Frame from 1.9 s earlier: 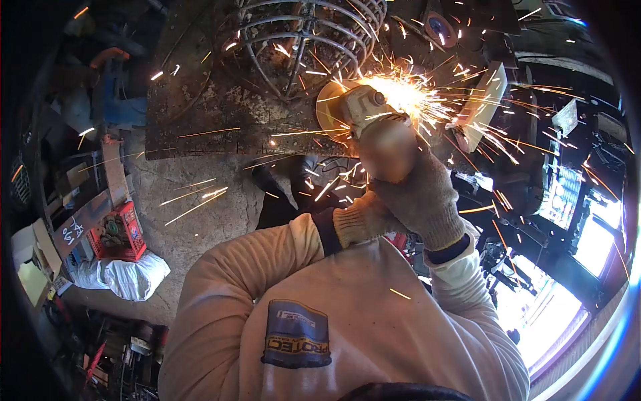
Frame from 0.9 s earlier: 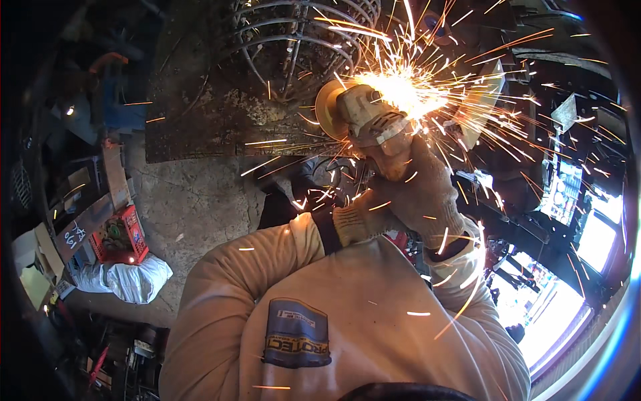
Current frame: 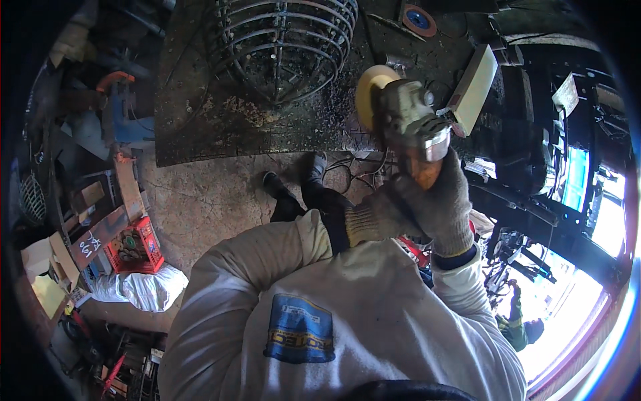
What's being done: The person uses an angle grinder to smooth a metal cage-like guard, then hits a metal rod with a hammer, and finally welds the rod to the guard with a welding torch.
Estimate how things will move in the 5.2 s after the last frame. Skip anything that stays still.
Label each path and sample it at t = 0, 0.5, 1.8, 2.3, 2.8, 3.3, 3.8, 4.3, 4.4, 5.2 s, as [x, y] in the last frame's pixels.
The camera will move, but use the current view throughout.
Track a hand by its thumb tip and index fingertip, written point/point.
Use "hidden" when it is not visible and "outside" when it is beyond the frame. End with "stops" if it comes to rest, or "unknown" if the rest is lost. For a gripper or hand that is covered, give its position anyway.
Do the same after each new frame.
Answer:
orange angle grinder: [419, 135] [454, 156] [450, 106] [449, 91] [446, 90] [447, 91] [447, 89] [441, 96] [439, 98] [439, 135]
metal-handled hammer: hidden [410, 110] [410, 110] [410, 110] [410, 110] [410, 110] [410, 110] [410, 110] [410, 110] [400, 97]
left hand: [427, 227]/[431, 210] [423, 231]/[404, 188] [426, 183]/[412, 138] [407, 185]/[399, 162] [377, 183]/[382, 159] [359, 180]/[360, 153] [320, 163]/[325, 137] [250, 161]/[265, 137] [247, 158]/[264, 135] [275, 152]/[289, 120]
right hand: [398, 179]/[427, 144] [430, 185]/[437, 154] [420, 122]/[427, 116] [419, 110]/[438, 110] [417, 113]/[443, 110] [416, 126]/[451, 109] [420, 121]/[450, 107] [425, 126]/[455, 114] [423, 123]/[456, 116] [389, 125]/[402, 124]

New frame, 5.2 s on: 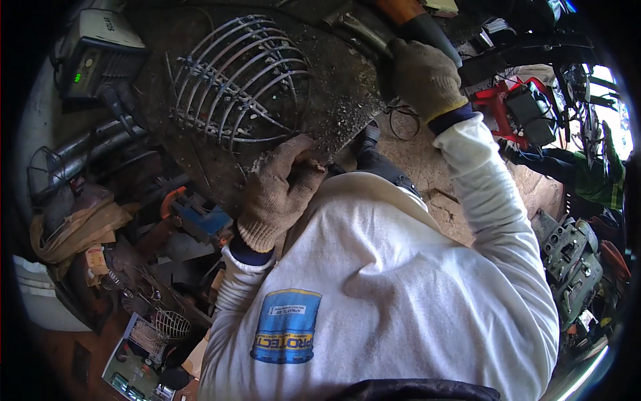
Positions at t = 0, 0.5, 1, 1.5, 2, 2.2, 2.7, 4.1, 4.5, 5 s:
orange angle grinder: [403, 10] [403, 10] [403, 10] [403, 10] [403, 10] [403, 10] [403, 10] [396, 9] [420, 14] [435, 41]
metal-handled hammer: [373, 38] [376, 83] [381, 96] [391, 100] [403, 95] [360, 116] [407, 101] [164, 83] [166, 103] hidden
left hand: [321, 169]/[310, 139] [193, 111]/[167, 101] [178, 94]/[174, 87] [180, 94]/[174, 89] [178, 95]/[173, 90] [178, 93]/[173, 89] [175, 98]/[167, 93] [153, 125]/[153, 121] [154, 128]/[150, 119] [480, 136]/[424, 84]
right hand: [389, 66]/[398, 54] [379, 112]/[376, 98] [370, 122]/[372, 112] [378, 124]/[381, 113] [386, 119]/[386, 110] [366, 133]/[370, 120] [390, 129]/[396, 105] [398, 43]/[404, 17] [421, 56]/[417, 31] [433, 79]/[420, 48]

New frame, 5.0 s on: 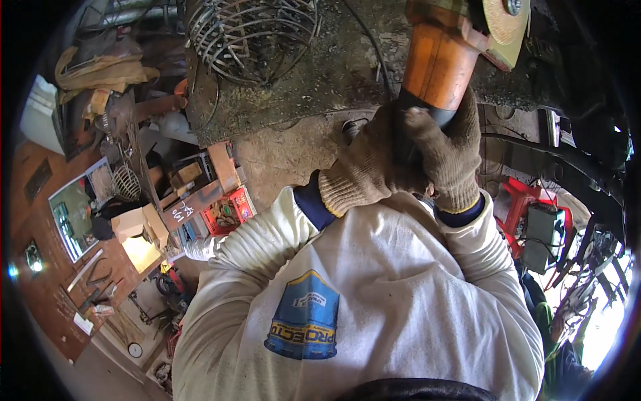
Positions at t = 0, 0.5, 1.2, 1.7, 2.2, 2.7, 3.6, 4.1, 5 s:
orange angle grinder: [439, 65] [442, 73] [435, 79] [400, 95] [400, 89] [391, 87] [392, 88] [388, 86] [374, 82]
left hand: [435, 198]/[416, 109] [461, 175]/[422, 123] [457, 191]/[444, 131] [433, 150]/[472, 154] [449, 185]/[473, 159] [432, 177]/[463, 151] [427, 142]/[461, 142] [416, 123]/[469, 135] [407, 114]/[455, 117]
right hand: [416, 106]/[437, 73] [444, 103]/[425, 63] [447, 106]/[423, 64] [390, 148]/[410, 101] [377, 142]/[404, 94] [373, 140]/[400, 92] [382, 138]/[399, 88] [375, 134]/[398, 87] [380, 135]/[399, 84]

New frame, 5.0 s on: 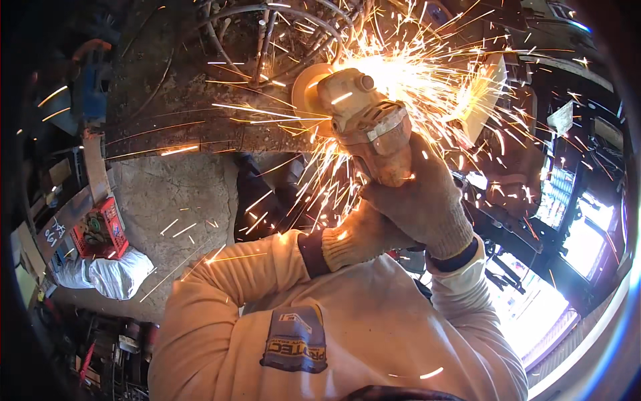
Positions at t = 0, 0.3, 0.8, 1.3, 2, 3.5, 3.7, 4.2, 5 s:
orange angle grinder: [376, 132] [381, 133] [378, 132] [374, 134] [383, 127] [518, 199] [498, 161] [464, 124] [464, 118]
left hand: [395, 172]/[436, 186] [396, 180]/[431, 194] [408, 203]/[420, 194] [398, 187]/[425, 190] [409, 228]/[423, 193] [446, 229]/[437, 185] [438, 205]/[422, 168] [415, 194]/[391, 133] outside
right hand: [373, 190]/[394, 141] [374, 189]/[399, 142] [368, 185]/[395, 140] [370, 186]/[392, 140] [368, 185]/[397, 134] [479, 163]/[450, 125] [465, 131]/[437, 106] [414, 124]/[412, 113] [416, 128]/[444, 111]

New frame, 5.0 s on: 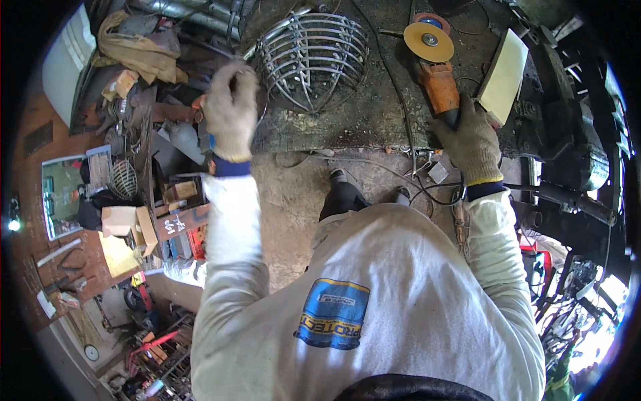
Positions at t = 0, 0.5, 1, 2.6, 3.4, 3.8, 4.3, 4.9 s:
orange angle grinder: [441, 88] [405, 78] stops
metal-handled hammer: [260, 42] [284, 27] outside [351, 136] [379, 159] [379, 153] [347, 139] [360, 150]
left hand: [247, 74]/[243, 66] [267, 46]/[268, 34] [253, 28]/[256, 30] [298, 36]/[294, 29] stops
right hand: [440, 120]/[467, 101] [444, 133]/[488, 121] [316, 105]/[368, 82] [358, 126]/[356, 128] [402, 138]/[395, 136] [393, 135]/[389, 135] [362, 126]/[365, 130] [375, 134]/[369, 136]

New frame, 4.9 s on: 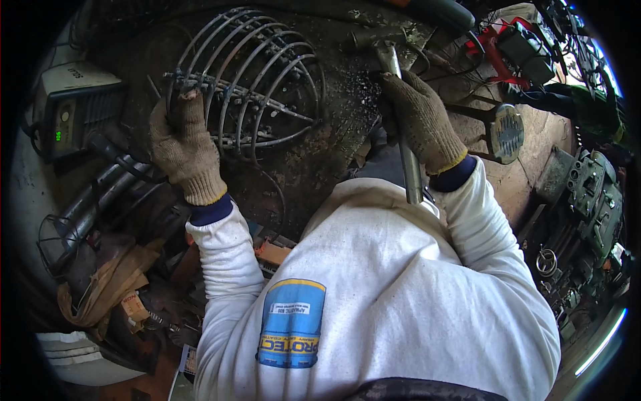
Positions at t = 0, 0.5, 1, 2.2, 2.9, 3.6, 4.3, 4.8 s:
metal-handled hammer: [401, 105] [421, 108] [384, 101] [431, 108] [414, 63] [133, 186] [165, 99] [169, 116]
left hand: [197, 90]/[181, 92] [182, 97]/[171, 96] [176, 104]/[163, 103] [162, 120]/[151, 115] [399, 129]/[383, 108] [199, 223]/[193, 224] [167, 128]/[158, 124] [163, 147]/[155, 147]
right hand: [384, 78]/[375, 85] [416, 91]/[399, 90] [375, 87]/[363, 95] [428, 97]/[411, 98] [430, 85]/[407, 47] [431, 98]/[397, 75] [409, 111]/[394, 89] [398, 117]/[380, 93]

